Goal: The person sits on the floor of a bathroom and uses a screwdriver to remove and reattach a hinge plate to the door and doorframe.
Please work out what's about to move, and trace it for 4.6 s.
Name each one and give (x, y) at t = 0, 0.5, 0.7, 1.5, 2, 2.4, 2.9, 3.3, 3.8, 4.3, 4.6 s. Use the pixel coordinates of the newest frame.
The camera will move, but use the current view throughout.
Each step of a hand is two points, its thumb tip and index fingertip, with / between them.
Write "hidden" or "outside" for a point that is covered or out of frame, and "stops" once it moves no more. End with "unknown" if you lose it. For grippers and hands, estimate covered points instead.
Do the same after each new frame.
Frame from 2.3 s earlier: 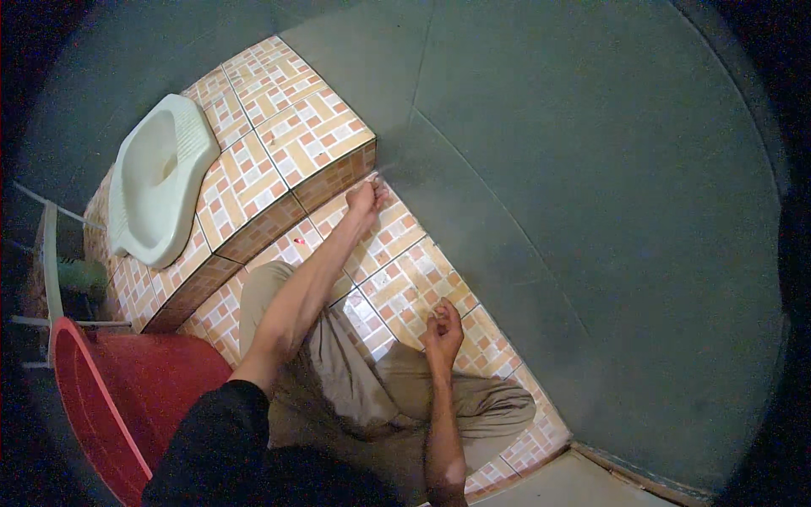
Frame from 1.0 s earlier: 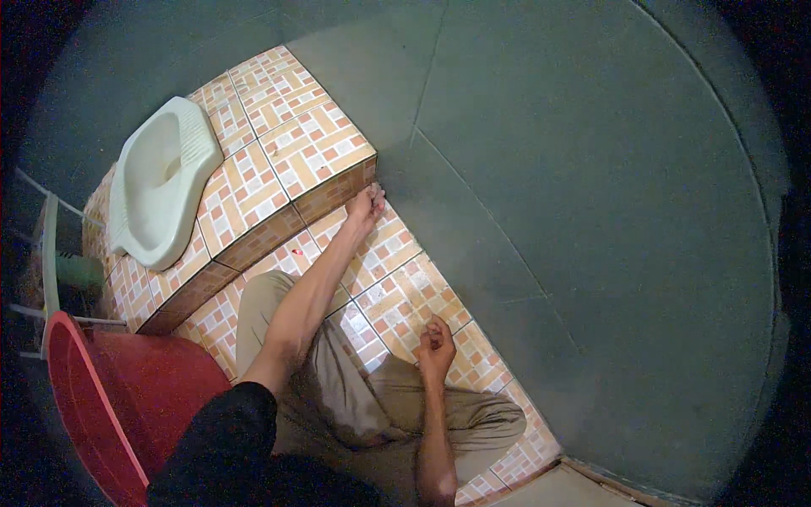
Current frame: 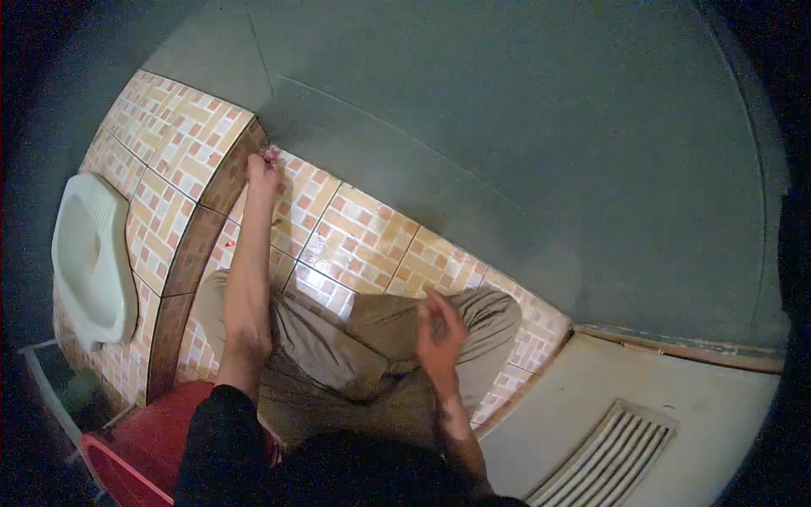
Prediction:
small metal tool: (267, 150) (290, 156) (289, 156) (288, 155) (288, 157) (292, 149) (291, 144) (295, 144) (295, 145) (300, 143) (296, 148)
left hand: (260, 150)/(265, 148) (284, 158)/(286, 154) (285, 156)/(287, 155) (286, 156)/(292, 153) (285, 155)/(289, 155) (289, 149)/(291, 150) (292, 148)/(295, 146) (289, 146)/(293, 144) (293, 145)/(303, 146) (295, 145)/(301, 143) (294, 151)/(298, 146)
right hand: (424, 314)/(428, 297) (446, 441)/(441, 441) (444, 432)/(441, 432) (450, 433)/(450, 432) (448, 447)/(449, 444) (514, 408)/(530, 392) (497, 316)/(523, 302) (491, 311)/(515, 299) stops

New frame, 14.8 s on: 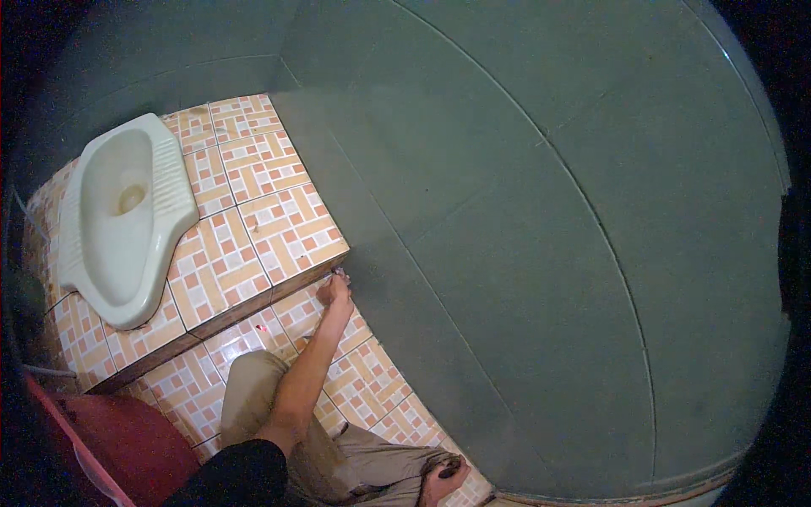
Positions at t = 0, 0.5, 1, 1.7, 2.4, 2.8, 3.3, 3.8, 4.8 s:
small metal tool: (340, 271) (338, 277) (344, 273) (343, 269) (344, 278) (338, 278) (327, 288) (325, 303) (327, 332)
left hand: (336, 270)/(341, 274) (338, 275)/(338, 277) (346, 271)/(344, 277) (344, 268)/(346, 271) (339, 272)/(343, 277) (340, 281)/(344, 281) (329, 290)/(333, 290) (226, 168)/(216, 150) (264, 183)/(266, 159)
right hand: (445, 462)/(461, 456) (447, 464)/(462, 458) (447, 464)/(463, 459) (445, 465)/(462, 458) (448, 467)/(464, 460) (388, 396)/(393, 387) (323, 304)/(318, 295) (321, 313)/(317, 309) (324, 346)/(324, 338)

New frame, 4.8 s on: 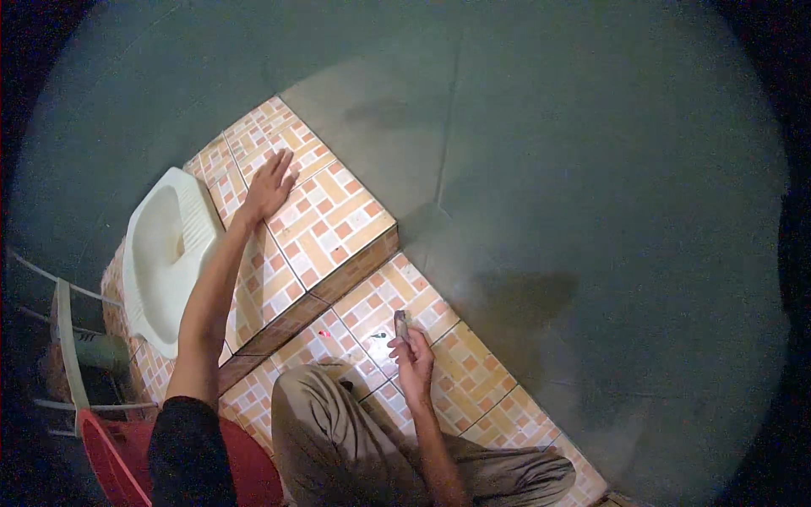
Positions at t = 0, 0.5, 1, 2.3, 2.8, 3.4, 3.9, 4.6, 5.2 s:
small metal tool: (400, 324) (405, 325) (391, 276) (406, 275) (386, 303) (389, 267) (406, 260) (450, 401) (466, 382)
left hand: (293, 181)/(288, 157) (290, 186)/(271, 168) (349, 256)/(351, 242) (307, 171)/(304, 155) (275, 141)/(268, 129) (247, 124)/(211, 124) (308, 241)/(311, 225) (446, 384)/(417, 383) (462, 388)/(464, 381)
right hand: (398, 342)/(397, 332) (398, 339)/(396, 331) (394, 273)/(388, 283) (410, 282)/(410, 269) (388, 314)/(386, 307) (399, 265)/(395, 289) (406, 257)/(404, 272) (456, 411)/(448, 404) (465, 396)/(463, 386)

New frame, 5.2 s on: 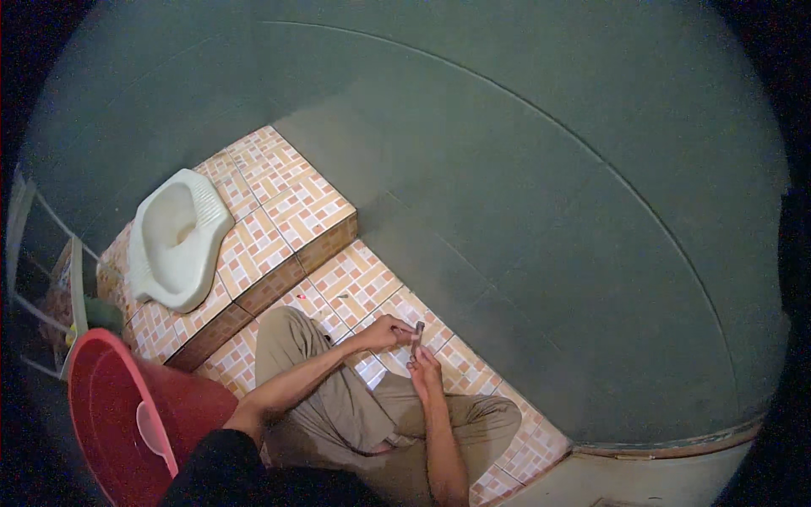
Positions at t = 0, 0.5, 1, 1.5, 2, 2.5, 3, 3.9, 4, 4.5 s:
small metal tool: (417, 336) (401, 272) (387, 263) (421, 266) (441, 269) (452, 273) (400, 281) (344, 224) (334, 209) (286, 48)
left hand: (413, 337)/(415, 334) (410, 280)/(395, 283) (378, 270)/(371, 264) (394, 277)/(400, 260) (382, 255)/(387, 243) (397, 276)/(376, 239) (320, 295)/(322, 281) (307, 215)/(324, 199) (299, 199)/(318, 180) (218, 67)/(269, 32)
right hand: (417, 350)/(415, 344) (467, 380)/(466, 370) (535, 430)/(545, 417) (492, 454)/(518, 412) (396, 294)/(417, 270) (470, 269)/(476, 266) (398, 290)/(401, 276) (345, 233)/(344, 212) (336, 218)/(334, 196) (287, 54)/(297, 39)

